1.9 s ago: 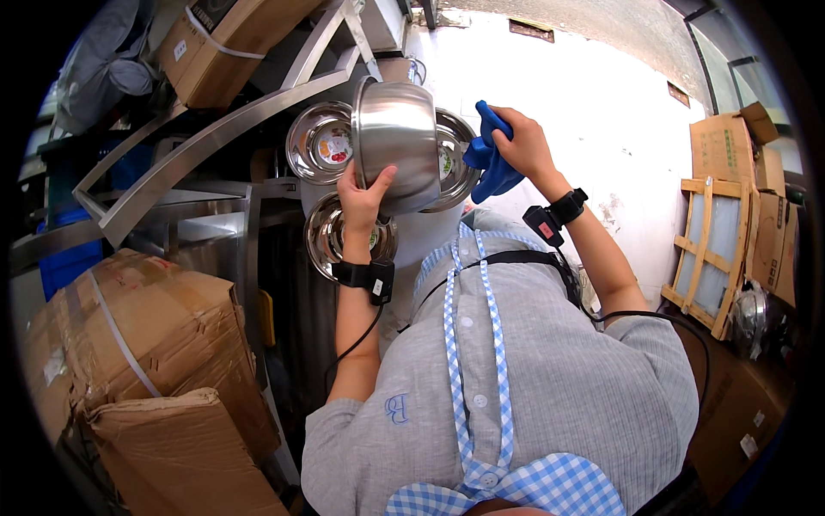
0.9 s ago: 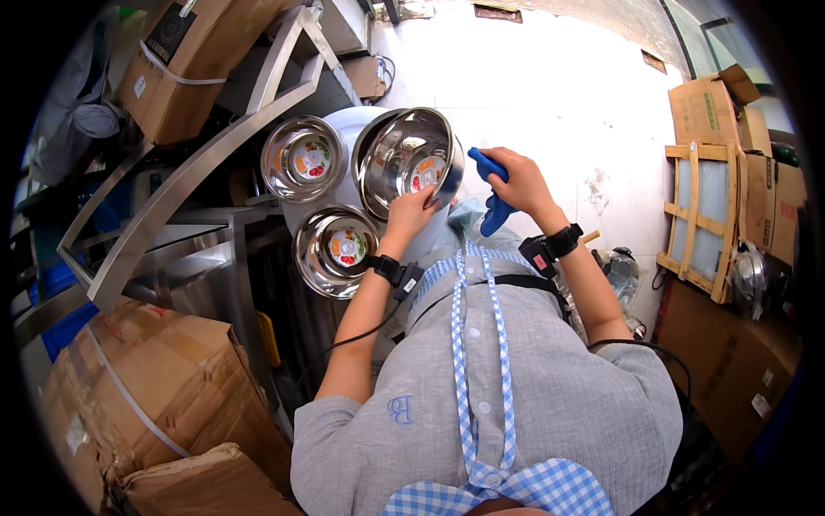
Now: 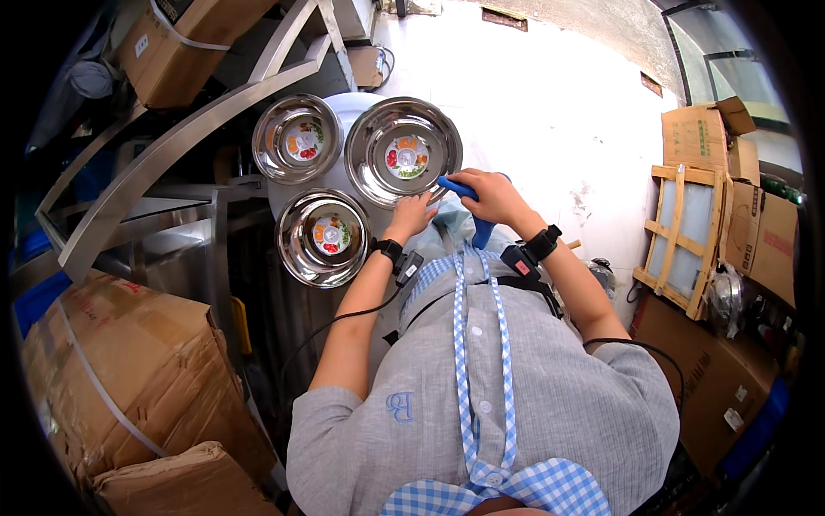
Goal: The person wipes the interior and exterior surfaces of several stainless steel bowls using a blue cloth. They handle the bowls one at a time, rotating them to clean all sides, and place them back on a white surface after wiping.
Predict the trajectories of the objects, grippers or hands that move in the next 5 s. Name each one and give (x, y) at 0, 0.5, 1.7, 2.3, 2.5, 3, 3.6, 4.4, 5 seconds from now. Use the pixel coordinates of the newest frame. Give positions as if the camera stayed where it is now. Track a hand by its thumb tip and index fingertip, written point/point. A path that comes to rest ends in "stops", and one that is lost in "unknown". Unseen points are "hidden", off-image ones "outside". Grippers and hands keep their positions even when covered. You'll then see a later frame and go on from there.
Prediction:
blue cloth: (474, 209) (432, 218) (332, 245) (396, 209) (431, 194) (468, 159) (336, 215) (356, 187) (405, 172)
stainless steel bowl with sticker: (324, 237) (324, 237) (325, 263) (328, 165) (354, 149) (354, 141) (350, 150) (373, 115) (374, 165)
left hand: (436, 210)/(430, 195) (406, 225)/(400, 214) (295, 287)/(297, 280) (290, 244)/(269, 234) (317, 209)/(342, 199) (362, 211)/(364, 205) (360, 232)/(347, 217) (357, 211)/(336, 195) (366, 237)/(338, 220)
right hand: (463, 200)/(451, 180) (414, 222)/(394, 212) (341, 251)/(295, 231) (405, 191)/(380, 188) (433, 187)/(415, 186) (477, 143)/(491, 121) (354, 233)/(333, 205) (381, 210)/(355, 194) (416, 192)/(403, 188)

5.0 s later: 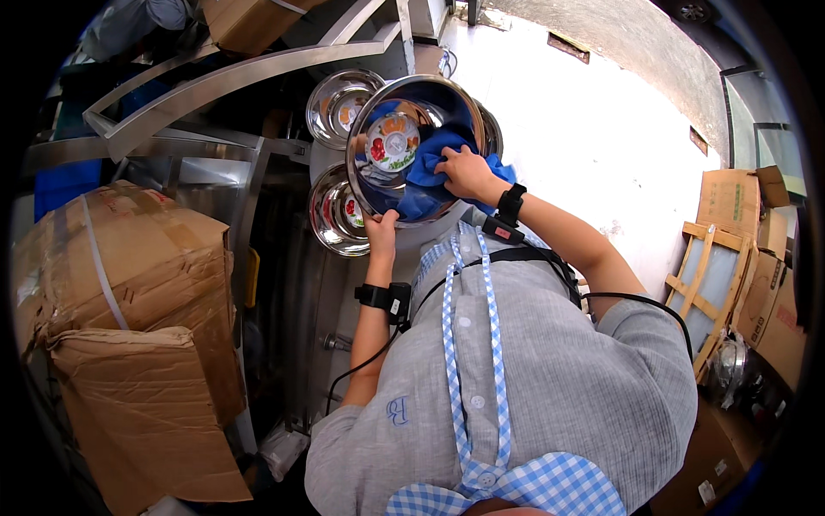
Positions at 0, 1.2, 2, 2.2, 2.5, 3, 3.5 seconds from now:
blue cloth: (445, 159) (414, 203) (421, 188) (425, 192) (464, 146) (447, 175) (430, 163)
stainless steel bowl with sticker: (416, 148) (426, 152) (431, 149) (435, 146) (437, 152) (424, 153) (408, 175)
left hand: (394, 211)/(371, 190) (396, 211)/(365, 182) (398, 198)/(376, 173) (405, 194)/(404, 200) (407, 199)/(402, 201) (394, 199)/(397, 200) (389, 222)/(395, 224)
right hand: (451, 180)/(440, 173) (411, 208)/(401, 196) (420, 198)/(412, 187) (421, 192)/(414, 185) (459, 163)/(460, 157) (437, 168)/(432, 157) (422, 166)/(412, 145)

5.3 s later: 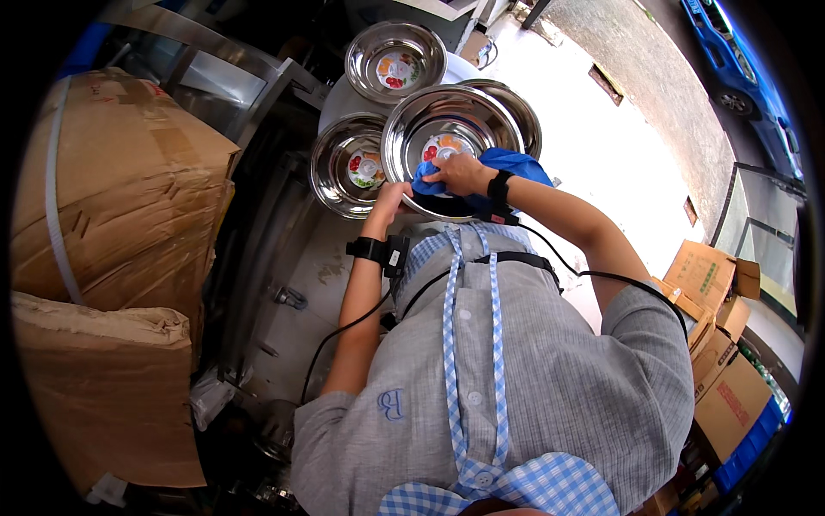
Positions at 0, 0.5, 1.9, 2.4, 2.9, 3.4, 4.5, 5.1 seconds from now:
blue cloth: (483, 170) (465, 157) (442, 179) (444, 179) (444, 193) (427, 153) (467, 154) (459, 136)
left hand: (410, 189)/(411, 191) (410, 189)/(412, 190) (412, 194)/(414, 195) (416, 187)/(417, 185) (398, 175)/(412, 184) (422, 194)/(417, 182) (417, 197)/(419, 189) (402, 156)/(389, 148)
right hand: (447, 182)/(424, 176) (437, 166)/(419, 164) (408, 153)/(410, 130) (416, 173)/(401, 150) (422, 197)/(401, 182) (413, 154)/(397, 129) (470, 109)/(477, 92) (441, 104)/(433, 96)

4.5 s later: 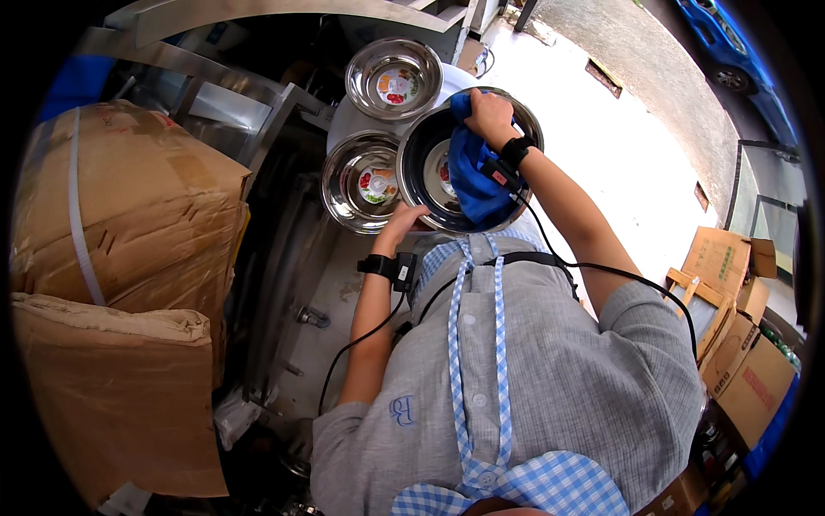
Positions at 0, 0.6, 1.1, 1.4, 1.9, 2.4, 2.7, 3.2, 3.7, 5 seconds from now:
blue cloth: (472, 161) (463, 144) (448, 153) (429, 138) (452, 150) (428, 137) (463, 134) (468, 133) (453, 156) (458, 160)
left hand: (428, 208)/(429, 200) (409, 169)/(396, 163) (422, 194)/(417, 178) (419, 197)/(420, 190) (421, 197)/(418, 187) (425, 198)/(423, 192) (422, 197)/(423, 194) (423, 197)/(421, 192) (423, 203)/(419, 195) (398, 152)/(402, 152)
right hand: (470, 117)/(475, 100) (442, 115)/(433, 108) (406, 168)/(394, 167) (424, 136)/(408, 125) (407, 162)/(390, 157) (430, 136)/(414, 123) (467, 118)/(470, 102) (475, 135)/(483, 106) (430, 175)/(416, 157) (446, 207)/(426, 210)

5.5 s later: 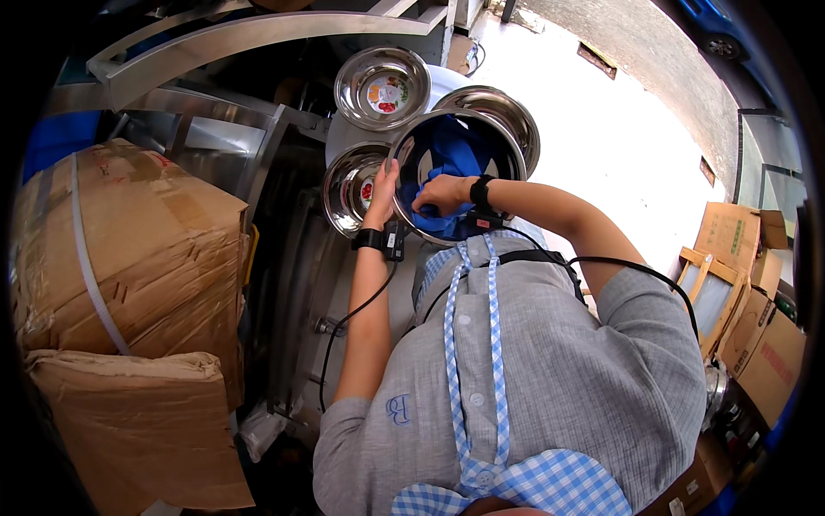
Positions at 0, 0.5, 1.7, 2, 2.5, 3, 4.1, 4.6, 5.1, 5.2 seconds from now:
blue cloth: (450, 170) (451, 145) (468, 151) (447, 167) (443, 178) (436, 153) (430, 156) (457, 173) stops
stainless steel bowl with sticker: (456, 177) (464, 167) (474, 148) (456, 170) (451, 178) (456, 173) (459, 174) stops
left hand: (394, 158)/(399, 153) (395, 166)/(406, 163) (433, 184)/(432, 177) (414, 207)/(412, 199) (378, 180)/(391, 175) (384, 180)/(398, 177) (384, 163)/(401, 161) (385, 168)/(400, 169) (390, 157)/(396, 156) (391, 157)/(400, 157)
right hand: (437, 210)/(424, 212) (432, 144)/(431, 129) (473, 193)/(456, 194) (450, 219)/(437, 222) (445, 226)/(430, 226) (420, 153)/(419, 139) (423, 155)/(418, 144) (442, 207)/(427, 205) (447, 210)/(432, 212) (432, 197)/(418, 193)

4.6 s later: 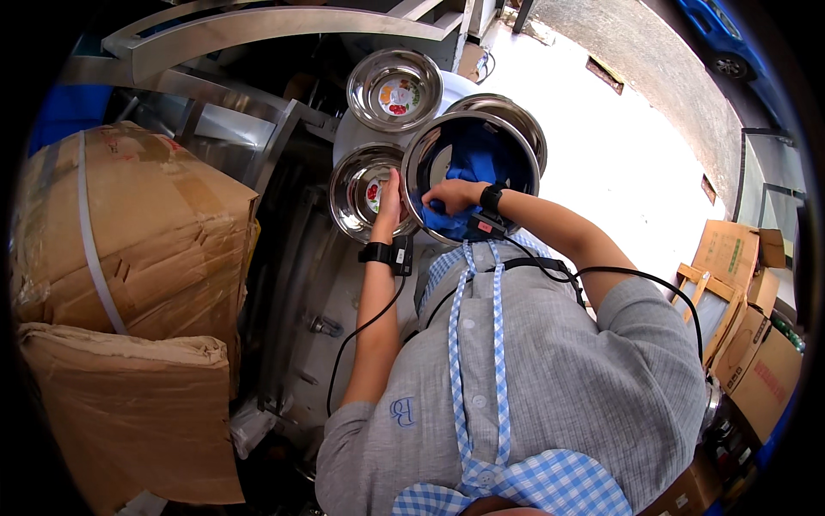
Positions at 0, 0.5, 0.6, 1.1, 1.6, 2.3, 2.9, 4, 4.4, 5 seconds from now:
blue cloth: (464, 178) (467, 177) (462, 179) (455, 153) (460, 174) (453, 160) (472, 178) (475, 179) (471, 175) (479, 175)
left hand: (393, 168)/(408, 170) (400, 158)/(405, 157) (400, 158)/(408, 158) (400, 176)/(408, 173) (417, 159)/(420, 158) (407, 173)/(414, 176) (407, 175)/(416, 185) (419, 189)/(418, 193) (418, 191)/(418, 192) (419, 199)/(422, 200)
right hand: (448, 210)/(433, 208) (452, 213)/(438, 215) (439, 200)/(425, 195) (444, 151)/(444, 136) (469, 217)/(453, 219) (435, 171)/(428, 158) (454, 217)/(439, 199) (475, 184)/(461, 167) (470, 185)/(460, 167) (480, 183)/(465, 152)

